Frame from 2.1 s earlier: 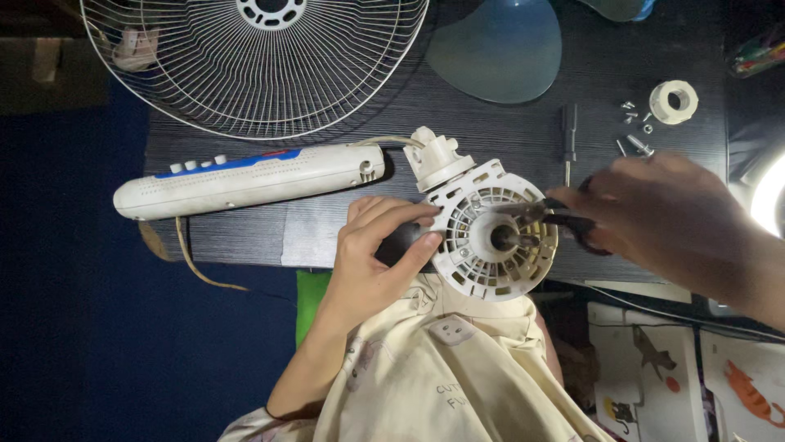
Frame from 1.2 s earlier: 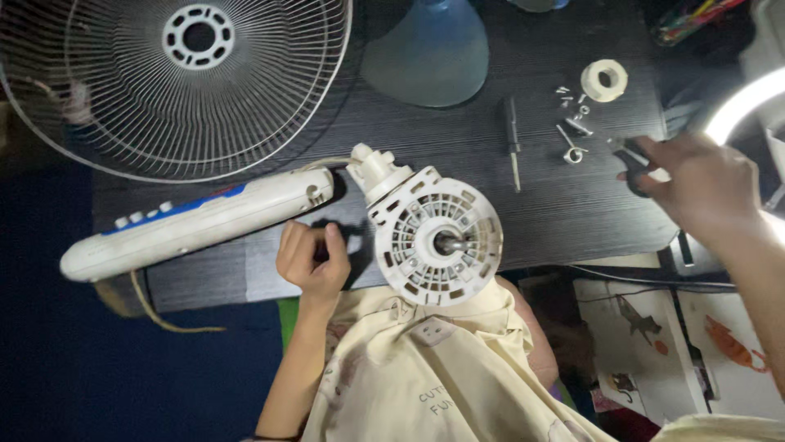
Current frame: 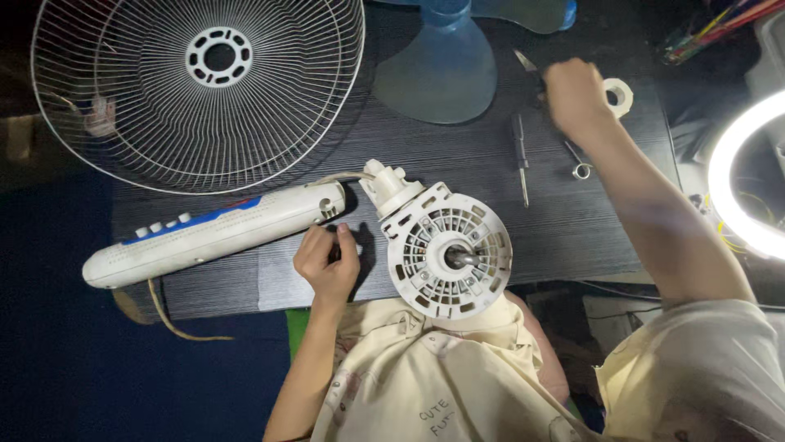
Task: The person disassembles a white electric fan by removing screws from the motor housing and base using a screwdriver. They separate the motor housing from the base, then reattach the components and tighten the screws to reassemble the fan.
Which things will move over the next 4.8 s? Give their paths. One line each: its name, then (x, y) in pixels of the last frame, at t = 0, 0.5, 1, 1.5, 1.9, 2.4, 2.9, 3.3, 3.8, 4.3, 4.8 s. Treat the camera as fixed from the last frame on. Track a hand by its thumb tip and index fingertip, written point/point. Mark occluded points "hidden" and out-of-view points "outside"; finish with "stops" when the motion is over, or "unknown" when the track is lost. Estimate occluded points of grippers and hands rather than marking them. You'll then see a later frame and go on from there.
black-handled scissors: (537, 79) (515, 73) (513, 86) stops
black-handled screwdriver: (520, 152) (520, 152) (529, 153) (536, 256) (523, 261) (525, 262) (515, 256) (498, 262) (508, 253) (510, 246) (509, 261)
white fan motor housing: (449, 253) (449, 253) (449, 253) (439, 239) (442, 242) stops
left hand: (341, 224)/(340, 248) (337, 225)/(338, 247) (435, 316)/(357, 262) (477, 299)/(416, 231) (475, 299)/(424, 231) (474, 302)/(431, 232) (475, 296)/(431, 225) (498, 310)/(450, 227) (490, 273)/(488, 227) (503, 274)/(500, 210) (508, 284)/(499, 198)
right hand: (542, 96)/(555, 89) (528, 92)/(526, 81) (524, 141)/(545, 121) (563, 255)/(588, 235) (527, 263)/(561, 240) (526, 268)/(563, 242) (494, 266)/(544, 243) (517, 271)/(492, 250) (530, 276)/(502, 231) (537, 280)/(536, 233) (529, 284)/(529, 242)

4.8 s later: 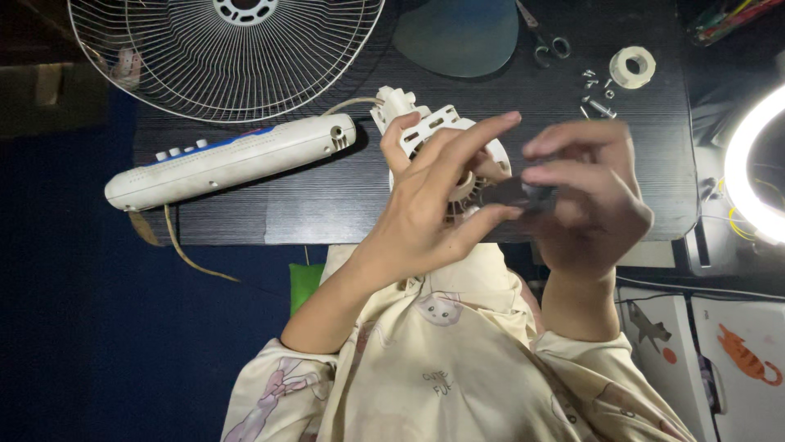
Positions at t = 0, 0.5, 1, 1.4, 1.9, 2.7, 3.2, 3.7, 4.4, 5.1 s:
black-handled screwdriver: (515, 193) (518, 189) (512, 181) (513, 180) (516, 178) (517, 180) (396, 173) (379, 189) stops
left hand: (511, 217)/(509, 115) (510, 217)/(512, 116) (508, 210)/(512, 122) (502, 212)/(512, 127) (506, 209)/(515, 126) (508, 206)/(525, 117) (415, 195)/(348, 130) (398, 208)/(333, 150) (402, 209)/(344, 150) (402, 211)/(350, 153)
right hand: (531, 203)/(536, 164) (525, 201)/(539, 166) (530, 191)/(536, 163) (530, 189)/(545, 157) (528, 191)/(546, 154) (557, 182)/(554, 154) (472, 219)/(468, 203) (471, 222)/(478, 208) (468, 228)/(469, 209) (465, 226)/(468, 208)

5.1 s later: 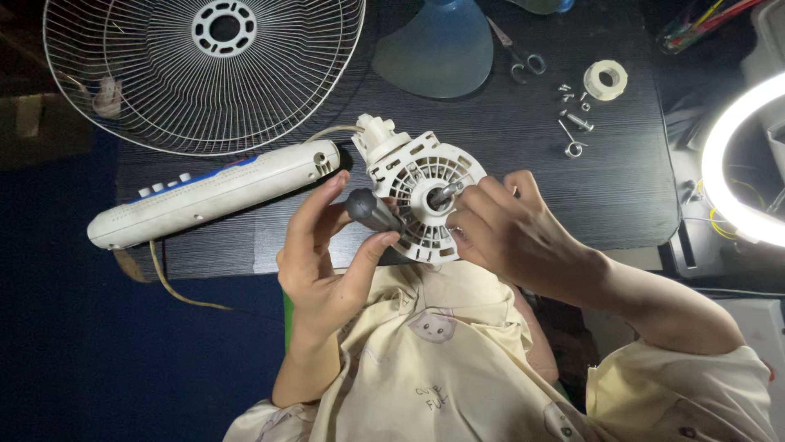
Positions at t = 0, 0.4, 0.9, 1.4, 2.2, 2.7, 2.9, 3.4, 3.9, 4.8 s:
black-handled screwdriver: (373, 211) (374, 214) (376, 213) (374, 214) (374, 210) (368, 215) (362, 202) (367, 201) (381, 203) (431, 213)
small silver screw: hidden hidden hidden (473, 227) (527, 145) (557, 100) stops
left hand: (391, 233)/(337, 180) (391, 234)/(337, 182) (393, 236)/(339, 182) (393, 236)/(338, 184) (390, 233)/(345, 185) (384, 231)/(339, 184) (376, 220)/(336, 173) (379, 211)/(356, 178) (390, 212)/(371, 177) (418, 221)/(413, 199)
right hand: (454, 242)/(456, 224) (458, 241)/(455, 219) (462, 241)/(460, 225) (463, 238)/(468, 222) (575, 117)/(579, 113) (592, 112)/(594, 107) (577, 127)/(579, 122) (544, 156)/(546, 156) (540, 163)/(543, 164) (418, 266)/(438, 187)

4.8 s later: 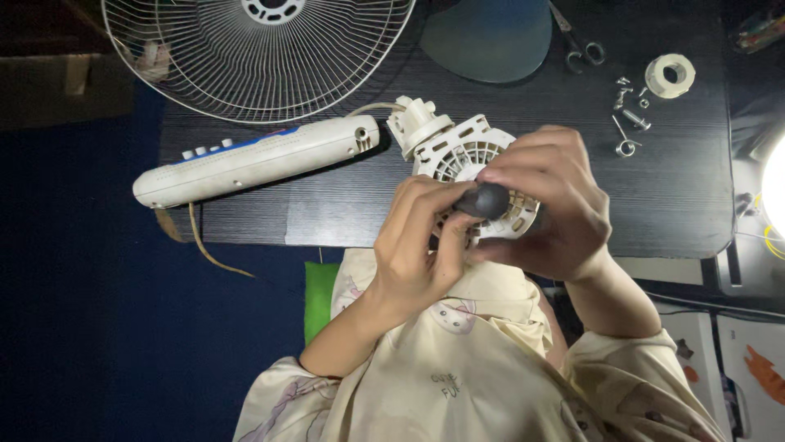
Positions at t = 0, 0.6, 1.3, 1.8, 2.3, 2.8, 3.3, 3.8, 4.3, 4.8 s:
black-handled screwdriver: (481, 203) (473, 173) (480, 182) (477, 192) (486, 195) (479, 193) (483, 175) (476, 178) (475, 174) (330, 191)
left hand: (464, 210)/(462, 187) (469, 199)/(462, 157) (481, 204)/(469, 168) (479, 210)/(473, 171) (475, 213)/(472, 175) (473, 207)/(469, 177) (477, 205)/(474, 167) (472, 199)/(468, 159) (481, 199)/(468, 159) (365, 200)/(339, 177)
right hand: (462, 254)/(492, 176) (480, 172)/(473, 142) (477, 182)/(494, 155) (491, 205)/(481, 175) (504, 175)/(492, 170) (483, 221)/(475, 182) (483, 204)/(481, 168) (492, 174)/(490, 155) (503, 180)/(511, 158) (605, 32)/(607, 20)

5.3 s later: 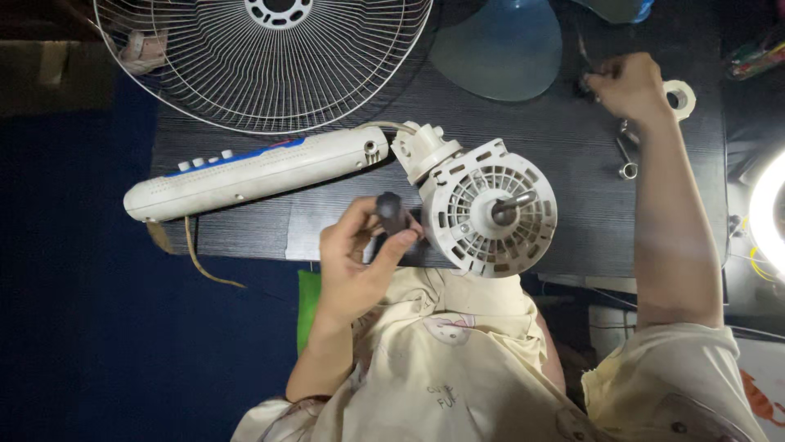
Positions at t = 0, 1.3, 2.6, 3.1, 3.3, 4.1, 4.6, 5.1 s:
black-handled scissors: (589, 74) (556, 271) (552, 244) (555, 243) (545, 250) (542, 256) (536, 257) (537, 248)
black-handled screwdriver: (394, 217) (408, 212) (432, 242) (435, 245) (421, 262) (433, 270) stops
left hand: (411, 233)/(402, 214) (449, 240)/(437, 186) (468, 272)/(439, 162) (471, 272)/(436, 157) (452, 275)/(459, 210) (433, 270)/(461, 219) (447, 268)/(446, 216) (441, 270)/(454, 229)
right hand: (589, 82)/(599, 80) (582, 310)/(560, 243) (602, 281)/(566, 227) (597, 273)/(556, 225) (595, 282)/(549, 227) (567, 285)/(548, 248) (563, 293)/(532, 243) (579, 280)/(544, 240)

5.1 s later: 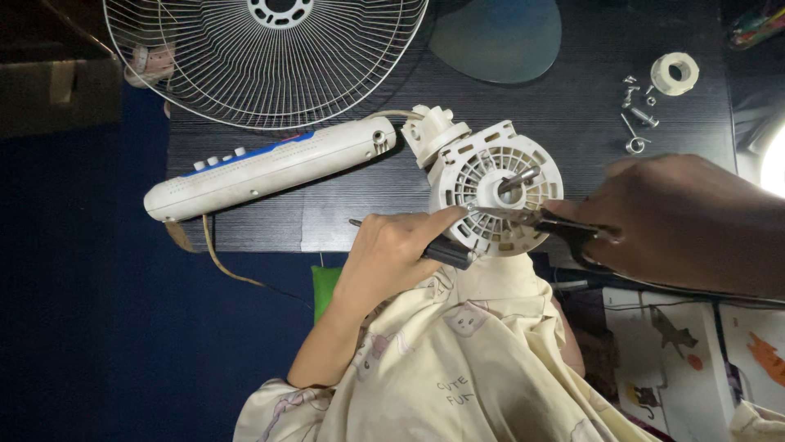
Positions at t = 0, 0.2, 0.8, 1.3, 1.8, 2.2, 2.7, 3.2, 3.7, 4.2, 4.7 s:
black-handled scissors: (543, 221) (536, 217) (541, 221) (554, 253) (609, 255) (610, 252) (613, 254) (615, 249) (618, 254) (607, 141) (541, 99)
black-handled screwdriver: (438, 249) (436, 248) (437, 247) (443, 249) (450, 252) (453, 228) (457, 242) (457, 273) (452, 274) (457, 276) (453, 201)
white fan motor housing: (500, 190) (499, 189) (505, 192) (506, 198) (506, 198) (500, 202) (502, 222) stops
left hand: (450, 251)/(460, 208) (450, 251)/(462, 210) (448, 251)/(465, 209) (445, 267)/(469, 208) (437, 233)/(467, 192) (453, 250)/(464, 197) (441, 225)/(438, 213) (451, 235)/(449, 221) (450, 236)/(439, 229) (449, 238)/(444, 229) (455, 211)/(452, 180)
right hand: (588, 250)/(551, 215) (598, 254)/(558, 204) (576, 249)/(540, 207) (604, 291)/(560, 238) (634, 304)/(607, 234) (631, 299)/(610, 232) (639, 300)/(616, 233) (632, 293)/(617, 226) (621, 292)/(619, 226) (598, 163)/(616, 145) (552, 123)/(558, 122)

